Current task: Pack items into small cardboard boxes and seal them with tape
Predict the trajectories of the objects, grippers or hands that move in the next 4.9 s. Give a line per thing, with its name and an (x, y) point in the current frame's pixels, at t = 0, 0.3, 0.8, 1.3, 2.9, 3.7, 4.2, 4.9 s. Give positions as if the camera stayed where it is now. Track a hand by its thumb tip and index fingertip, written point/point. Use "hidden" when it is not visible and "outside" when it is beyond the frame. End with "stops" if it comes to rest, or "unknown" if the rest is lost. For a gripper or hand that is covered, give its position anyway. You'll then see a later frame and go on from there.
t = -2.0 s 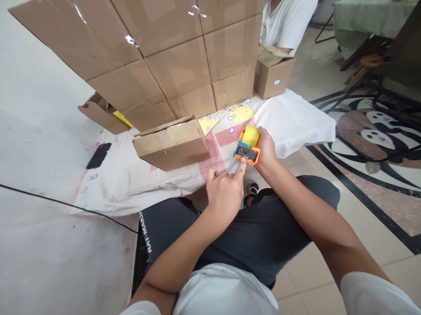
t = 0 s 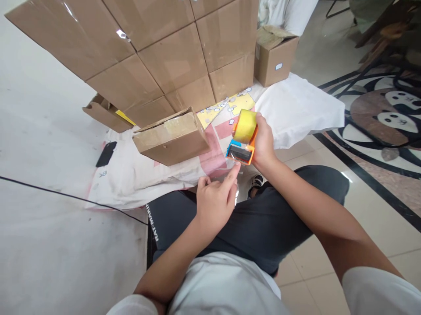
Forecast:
orange and blue tape dispenser with yellow roll: (243, 138) (241, 142) (237, 152) (238, 150) (244, 140) (245, 148) (255, 138) (254, 146)
strip of clear tape: hidden hidden hidden hidden hidden hidden (239, 178) (245, 188)
left hand: (230, 182)/(238, 165) (232, 183)/(239, 166) (235, 186)/(240, 171) (234, 188)/(241, 173) (230, 186)/(237, 168) (233, 176)/(235, 183) (237, 179)/(240, 191) (240, 178)/(242, 191)
right hand: (260, 107)/(244, 118) (256, 113)/(241, 122) (246, 125)/(237, 135) (246, 123)/(236, 134) (260, 113)/(248, 123) (265, 114)/(254, 122) (274, 109)/(266, 119) (277, 110)/(268, 119)

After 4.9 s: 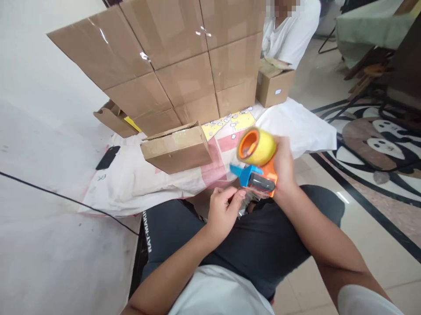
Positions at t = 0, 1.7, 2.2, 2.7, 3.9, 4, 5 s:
orange and blue tape dispenser with yellow roll: (256, 162) hidden (265, 118) (255, 130) stops
strip of clear tape: (246, 201) (231, 186) (220, 181) (201, 180) (149, 146) (147, 142) (155, 145)
left hand: (241, 191)/(242, 204) (230, 185)/(232, 195) (211, 181)/(216, 193) (185, 180)/(192, 193) (132, 171)/(140, 165) (139, 164)/(138, 150) (169, 155)/(157, 139)

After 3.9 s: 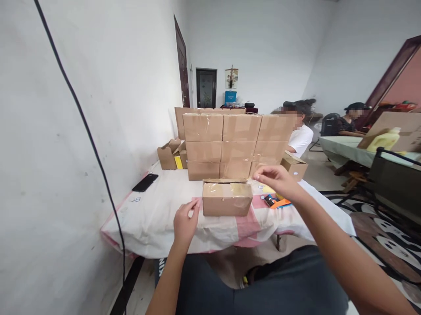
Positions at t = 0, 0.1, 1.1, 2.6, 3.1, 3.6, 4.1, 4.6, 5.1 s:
small oblong cardboard box: (226, 198) (226, 198) (223, 197) (225, 190) (220, 189) (224, 190) (226, 193) stops
strip of clear tape: (227, 191) (227, 188) (214, 189) (223, 189) stops
small white label sticker with blue border: hidden hidden hidden hidden (248, 182) (255, 188) (243, 199) (246, 196) (247, 196)
left hand: (197, 205)/(199, 201) (207, 200)/(207, 190) (223, 199)/(215, 184) (222, 197)/(218, 186) (213, 196)/(206, 181) (218, 199)/(212, 182) (219, 200)/(214, 185) stops
right hand: (253, 177)/(257, 183) (250, 172)/(254, 177) (219, 186)/(222, 182) (261, 187)/(258, 185) (250, 184)/(248, 184) (256, 187)/(255, 189) (246, 199)/(243, 200) (249, 197)/(245, 197) (249, 200)/(246, 191)

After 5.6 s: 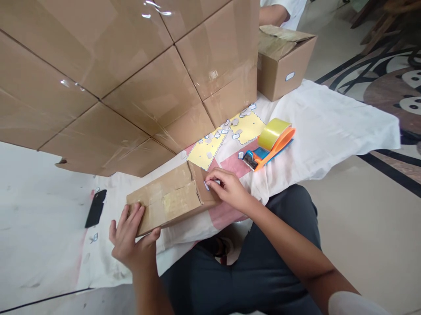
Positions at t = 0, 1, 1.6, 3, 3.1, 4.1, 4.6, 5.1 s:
small white label sticker with blue border: (207, 185) hidden (208, 175) (210, 183) (209, 181) (212, 176) (208, 180) (208, 181)
right hand: (209, 181)/(208, 185) (218, 150)/(210, 139) (213, 174)/(209, 169) (208, 186)/(212, 182) (208, 183)/(211, 179) (220, 176)/(209, 172) (213, 178)/(199, 171) (212, 185)/(200, 174)

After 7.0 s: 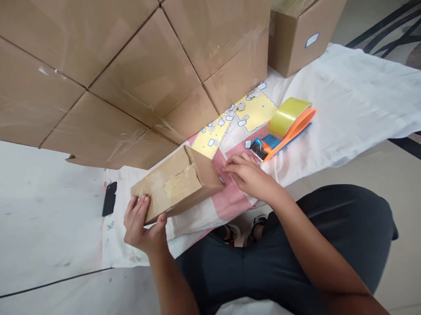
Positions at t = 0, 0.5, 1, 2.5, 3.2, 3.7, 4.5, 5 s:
small oblong cardboard box: (176, 184) (175, 184) (175, 183) (175, 184) (172, 195) (160, 195) stops
small white label sticker with blue border: (222, 179) hidden hidden (209, 171) (198, 194) (192, 206) (183, 226) (184, 226)
left hand: (166, 210)/(148, 198) (166, 209)/(148, 198) (166, 209)/(148, 198) (166, 210)/(149, 199) (145, 221)/(140, 201) (192, 223)/(164, 208) (184, 225)/(150, 216) (182, 225)/(138, 219)
right hand: (232, 174)/(221, 176) (226, 179)/(222, 184) (229, 185)/(226, 190) (212, 168)/(211, 170) (197, 195)/(201, 178) (186, 219)/(187, 191) stops

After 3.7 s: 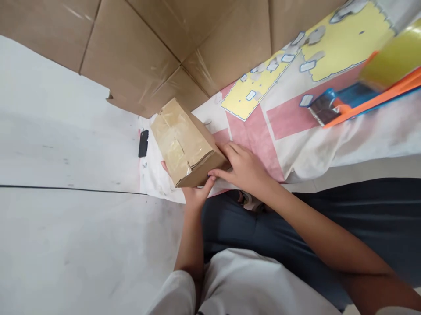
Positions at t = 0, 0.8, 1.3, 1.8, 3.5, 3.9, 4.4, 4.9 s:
small oblong cardboard box: (187, 144) (185, 144) (185, 142) (185, 143) (189, 139) (189, 135) (189, 132) (218, 112)
small white label sticker with blue border: (219, 162) (207, 178) (207, 178) (207, 177) (206, 174) (206, 170) (205, 170) hidden
left hand: (214, 179)/(189, 159) (206, 179)/(176, 162) (204, 177)/(166, 161) (205, 178)/(188, 164) unknown
right hand: (210, 173)/(214, 147) (206, 176)/(211, 149) (208, 174)/(212, 149) (207, 173)/(210, 151) (206, 173)/(215, 151) (209, 167)/(215, 150) (208, 164)/(215, 152) (257, 181)/(293, 134)

